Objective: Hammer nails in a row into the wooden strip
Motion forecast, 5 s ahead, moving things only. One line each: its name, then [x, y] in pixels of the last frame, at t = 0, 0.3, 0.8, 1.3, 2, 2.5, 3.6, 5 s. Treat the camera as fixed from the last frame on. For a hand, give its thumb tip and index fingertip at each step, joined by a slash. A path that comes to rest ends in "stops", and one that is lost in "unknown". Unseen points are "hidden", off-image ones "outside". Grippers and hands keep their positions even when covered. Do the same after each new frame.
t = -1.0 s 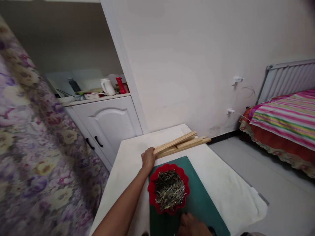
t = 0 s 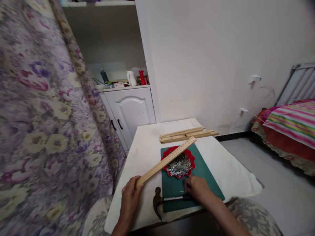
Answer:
wooden strip with rows of holes: [166, 161] [163, 160] [160, 163] [167, 164] [155, 164] [169, 169] [174, 172] [170, 181]
claw hammer: [175, 199] [175, 199] [175, 199] [175, 199] [175, 199] [177, 199] [230, 185] [225, 177]
red scalloped bowl of nails: [178, 163] [178, 163] [178, 163] [178, 161] [173, 154] stops
left hand: [143, 183]/[142, 179] [140, 183]/[139, 179] [138, 187]/[137, 183] [144, 187]/[144, 182] [133, 187]/[132, 183] [142, 187]/[143, 182] [153, 183]/[156, 182] [158, 190]/[159, 182]
right hand: [188, 187]/[187, 190] [191, 186]/[189, 189] [188, 173]/[186, 175] [189, 179]/[185, 172] [180, 165]/[178, 166] [184, 210]/[181, 200] [228, 177]/[220, 172] [225, 173]/[219, 168]

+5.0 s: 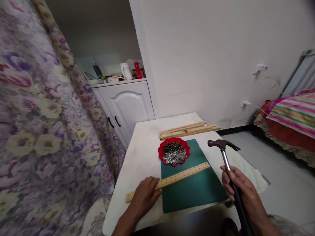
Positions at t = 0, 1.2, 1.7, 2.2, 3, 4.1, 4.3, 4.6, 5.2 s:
wooden strip with rows of holes: [170, 180] [174, 188] [173, 188] [169, 187] stops
claw hammer: [231, 178] [237, 183] [238, 185] [228, 172] [231, 176] [221, 184] [232, 182] [238, 182] [235, 183]
silver nail: hidden hidden hidden hidden hidden [214, 175] [206, 173] [211, 175] [211, 172]
left hand: [158, 191]/[158, 182] [161, 191]/[165, 188] [177, 192]/[176, 187] [172, 177]/[173, 174] [177, 151]/[177, 155] [208, 176]/[211, 180] [206, 176]/[207, 178] [211, 176]/[212, 178] [209, 173]/[211, 177]
right hand: [231, 173]/[224, 167] [236, 174]/[228, 168] [234, 173]/[225, 167] [223, 158]/[219, 162] [225, 163]/[221, 168] [212, 170]/[213, 171] [222, 166]/[222, 168] [229, 165]/[229, 168] [227, 169]/[226, 174]

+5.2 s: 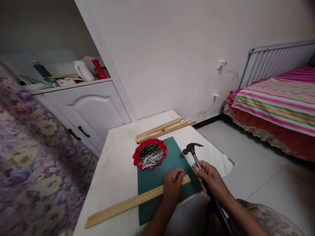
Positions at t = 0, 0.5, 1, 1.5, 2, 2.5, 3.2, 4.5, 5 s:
wooden strip with rows of holes: [141, 199] [141, 198] [140, 188] [137, 190] stops
claw hammer: [203, 178] [201, 183] [198, 180] [195, 178] [192, 179] [194, 176] [188, 171] [190, 171] [187, 172]
silver nail: [181, 173] [184, 174] [179, 161] stops
left hand: [183, 173]/[185, 175] [184, 174]/[187, 176] [179, 162]/[182, 163] [179, 162]/[182, 163] [179, 163]/[181, 165] [180, 164]/[182, 163] [171, 171]/[173, 168] [153, 157]/[155, 158] [176, 171]/[179, 172]
right hand: [194, 167]/[195, 171] [193, 172]/[194, 177] [192, 168]/[192, 174] [189, 171]/[184, 168] [186, 172]/[182, 169] [188, 167]/[184, 165] [181, 159]/[180, 162] [184, 159]/[181, 161] [179, 163]/[179, 160]

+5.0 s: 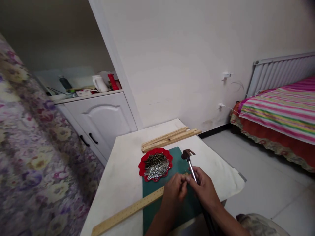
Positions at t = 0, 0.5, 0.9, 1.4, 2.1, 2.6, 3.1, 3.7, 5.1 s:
claw hammer: [196, 186] [202, 188] [209, 185] [207, 187] [205, 193] [204, 195] [205, 190] [201, 184] [192, 182]
left hand: [185, 184]/[187, 185] [190, 183]/[188, 181] [183, 177]/[185, 180] [184, 175]/[188, 178] [185, 176]/[188, 179] [184, 176]/[187, 181] [186, 177]/[189, 179] [158, 170]/[161, 170] [178, 180]/[177, 179]
right hand: [187, 176]/[187, 172] [192, 175]/[193, 174] [199, 171]/[199, 171] [199, 173]/[198, 174] [200, 185]/[197, 188] [199, 189]/[198, 194] [200, 183]/[200, 190] [195, 172]/[194, 175] [182, 171]/[185, 167]

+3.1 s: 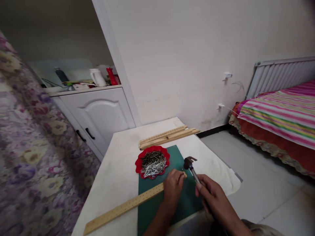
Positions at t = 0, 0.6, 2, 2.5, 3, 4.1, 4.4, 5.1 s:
claw hammer: [201, 189] [197, 183] [189, 181] [198, 179] [198, 180] [192, 191] [194, 191] [191, 186]
silver nail: hidden hidden [170, 175] [172, 172] [177, 171] [176, 172] [176, 172] [178, 175]
left hand: [182, 176]/[186, 177] [154, 167]/[158, 168] [174, 178]/[173, 177] [174, 172]/[176, 174] [178, 172]/[180, 175] [178, 173]/[180, 176] [178, 173]/[180, 176] [155, 171]/[157, 171]
right hand: [196, 182]/[196, 190] [192, 171]/[191, 174] [179, 170]/[182, 166] [192, 164]/[192, 164] [191, 166]/[190, 167] [188, 185]/[188, 189] [188, 184]/[187, 186] [184, 175]/[182, 177]

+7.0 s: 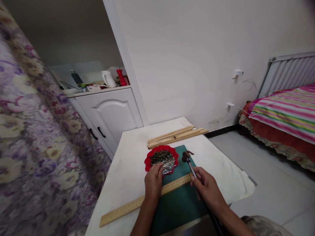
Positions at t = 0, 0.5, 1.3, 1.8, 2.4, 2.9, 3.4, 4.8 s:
claw hammer: [199, 184] [200, 185] [204, 185] [216, 185] [215, 186] [215, 193] [213, 199] [208, 190]
silver nail: [163, 165] [176, 170] [189, 172] [189, 173] [191, 175] [192, 175] [191, 175] [191, 180]
left hand: [162, 168]/[165, 165] [171, 169]/[173, 170] [187, 171]/[187, 168] [188, 171]/[188, 172] [190, 174]/[192, 176] [191, 174]/[193, 177] [190, 176]/[193, 178] [162, 169]/[166, 167]
right hand: [190, 175]/[190, 177] [189, 174]/[189, 169] [193, 174]/[194, 167] [205, 168]/[205, 164] [205, 170]/[204, 167] [205, 182]/[202, 179] [206, 192]/[201, 187] [200, 179]/[198, 178]

